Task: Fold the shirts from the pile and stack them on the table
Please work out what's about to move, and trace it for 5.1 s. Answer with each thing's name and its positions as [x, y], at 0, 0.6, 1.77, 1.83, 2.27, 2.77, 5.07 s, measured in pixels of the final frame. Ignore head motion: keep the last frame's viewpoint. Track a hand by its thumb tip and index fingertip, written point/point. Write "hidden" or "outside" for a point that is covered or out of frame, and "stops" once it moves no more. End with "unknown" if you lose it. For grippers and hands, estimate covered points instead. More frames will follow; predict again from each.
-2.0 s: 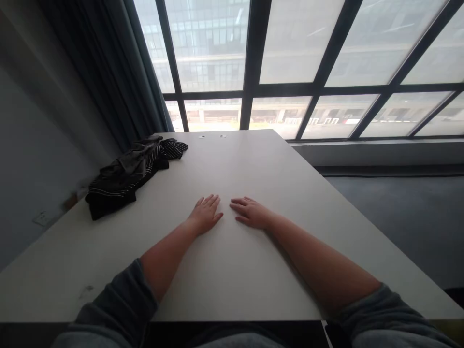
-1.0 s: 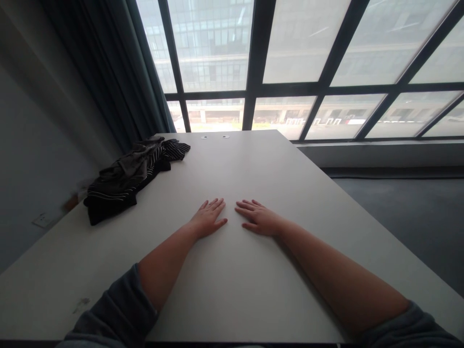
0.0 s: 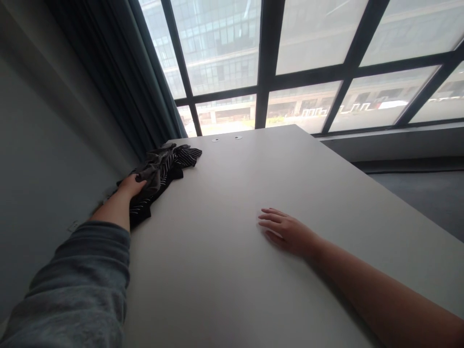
dark gray printed T-shirt: [151, 168] [202, 184] [236, 228] [238, 237] [251, 242] [260, 266] outside
left hand: [153, 171]/[144, 176] [221, 187]/[223, 184] [261, 288]/[264, 273] [268, 304]/[271, 282] [221, 230]/[219, 217] [262, 317]/[267, 319] [281, 233]/[277, 223]
right hand: [266, 232]/[256, 227] [269, 237]/[262, 211] [321, 200]/[310, 195] [321, 203]/[309, 201] [327, 200]/[320, 206] [314, 208]/[308, 190] outside/[461, 264]

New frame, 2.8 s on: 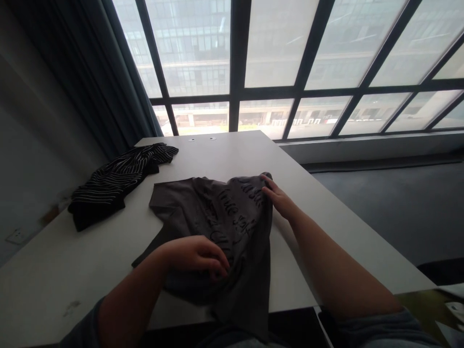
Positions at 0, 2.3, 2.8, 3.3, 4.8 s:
dark gray printed T-shirt: [221, 227] [261, 286] [274, 285] outside [248, 287]
left hand: [221, 260]/[226, 264] [239, 206]/[238, 202] [227, 217]/[231, 213] [153, 244]/[149, 240] unknown
right hand: [263, 188]/[260, 177] [330, 215]/[332, 211] [379, 201]/[362, 198] [369, 218]/[344, 214] unknown

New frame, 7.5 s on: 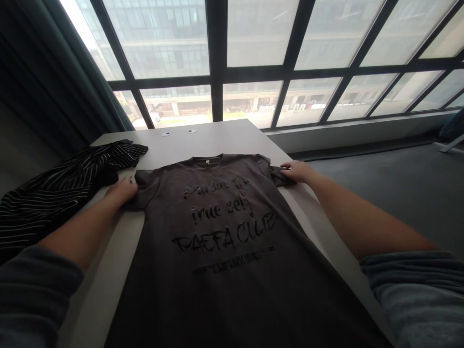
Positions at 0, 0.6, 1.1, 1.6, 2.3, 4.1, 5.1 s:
dark gray printed T-shirt: [223, 234] [220, 234] [222, 233] [224, 233] [224, 246] [222, 249] [225, 234]
left hand: [140, 182]/[132, 176] [115, 186]/[108, 185] [140, 189]/[134, 184] [120, 195]/[120, 190] [155, 321]/[173, 285] unknown
right hand: [280, 173]/[281, 168] [300, 159]/[305, 160] [286, 169]/[293, 165] [300, 169]/[297, 166] [311, 285]/[298, 253] outside/[377, 346] [252, 205]/[256, 191]

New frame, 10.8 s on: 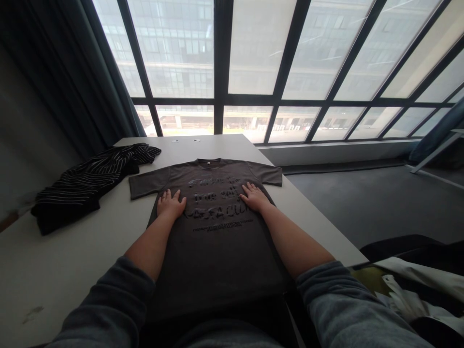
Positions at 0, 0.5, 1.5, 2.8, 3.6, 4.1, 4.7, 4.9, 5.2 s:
left hand: [185, 198]/[177, 191] [185, 197]/[178, 191] [212, 215]/[209, 203] [245, 271]/[238, 244] [221, 275]/[217, 249] [236, 242]/[226, 225] [174, 261]/[171, 242] [169, 266]/[166, 245] [170, 265]/[165, 244]
right hand: [239, 195]/[243, 185] [242, 193]/[246, 184] [231, 219]/[229, 203] [251, 231]/[248, 230] [260, 229]/[253, 231] [268, 228]/[262, 227] [232, 252]/[230, 237] [212, 256]/[214, 230] [185, 252]/[188, 228]

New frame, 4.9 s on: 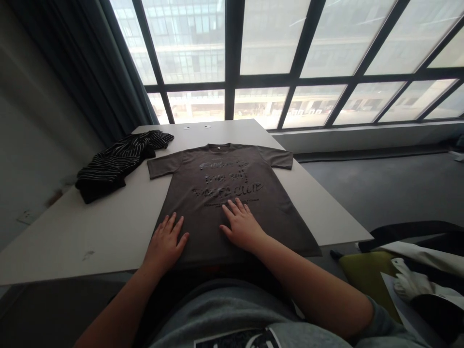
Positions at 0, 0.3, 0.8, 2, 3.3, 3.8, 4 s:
dark gray printed T-shirt: [226, 194] [226, 194] [226, 194] [226, 194] [229, 200] [233, 204] [234, 204]
left hand: [184, 234]/[181, 218] [185, 233]/[180, 217] [186, 233]/[180, 217] [224, 220]/[221, 205] [190, 228]/[186, 213] stops
right hand: [220, 227]/[222, 207] [197, 223]/[199, 204] [248, 214]/[253, 199] [258, 214]/[262, 199] [287, 164]/[288, 168] [288, 162]/[293, 165] [289, 158]/[294, 161]

